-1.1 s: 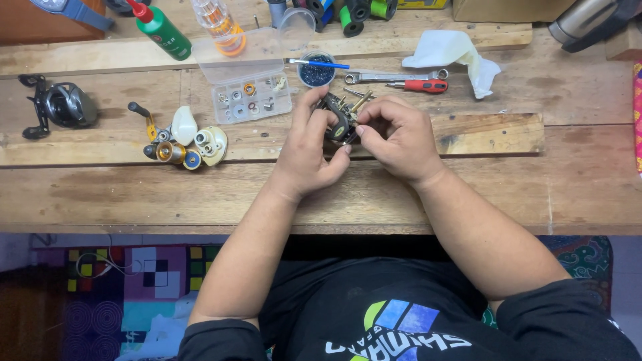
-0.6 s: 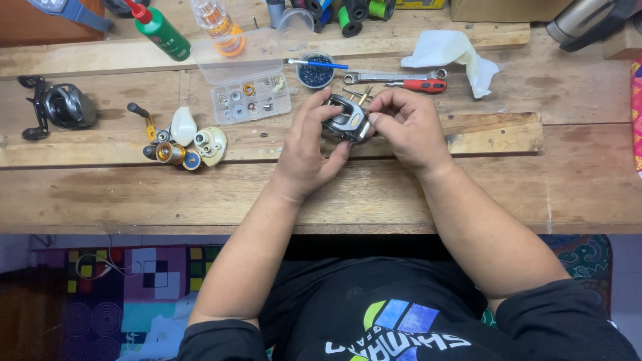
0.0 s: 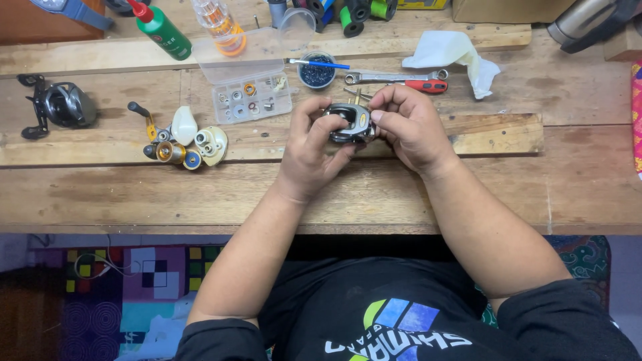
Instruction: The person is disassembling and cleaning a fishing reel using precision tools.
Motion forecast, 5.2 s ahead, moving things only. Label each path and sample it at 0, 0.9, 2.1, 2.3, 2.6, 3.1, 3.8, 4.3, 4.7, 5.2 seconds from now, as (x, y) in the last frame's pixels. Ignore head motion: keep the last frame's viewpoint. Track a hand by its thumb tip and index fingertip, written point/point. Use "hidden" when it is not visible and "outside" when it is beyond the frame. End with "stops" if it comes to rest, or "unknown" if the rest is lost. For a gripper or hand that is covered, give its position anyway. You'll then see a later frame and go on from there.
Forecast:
partly disassembled fishing reel body with brass shaft: (350, 122) (343, 133) (348, 121) (348, 120) (349, 118) (350, 120) (348, 124) (350, 126) stops
left hand: (357, 141)/(343, 122) (347, 139)/(351, 138) (350, 138)/(364, 123) (347, 137)/(365, 123) (349, 137)/(368, 121) (347, 140)/(368, 125) (347, 142)/(348, 117) (350, 142)/(340, 120) (352, 144)/(344, 123) (350, 146)/(344, 124)
right hand: (371, 112)/(370, 103) (360, 160)/(354, 105) (355, 137)/(356, 95) (354, 137)/(355, 97) (357, 134)/(356, 97) (362, 132)/(358, 98) (355, 138)/(355, 101) (356, 142)/(352, 106) (354, 144)/(351, 109) (356, 144)/(356, 112)

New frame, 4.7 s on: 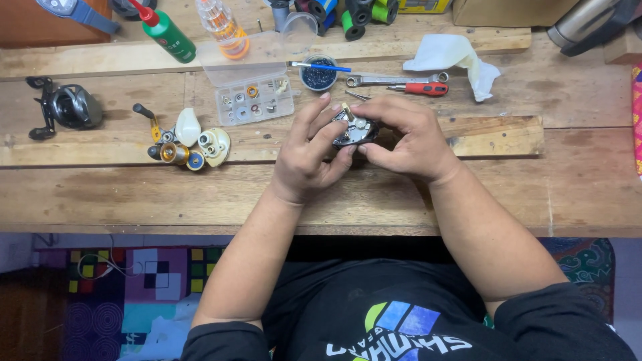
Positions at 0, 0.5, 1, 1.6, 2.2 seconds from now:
right hand: (356, 144)/(353, 110) (359, 145)/(358, 113) (360, 147)/(362, 118) (358, 146)/(361, 106) (364, 140)/(370, 95)

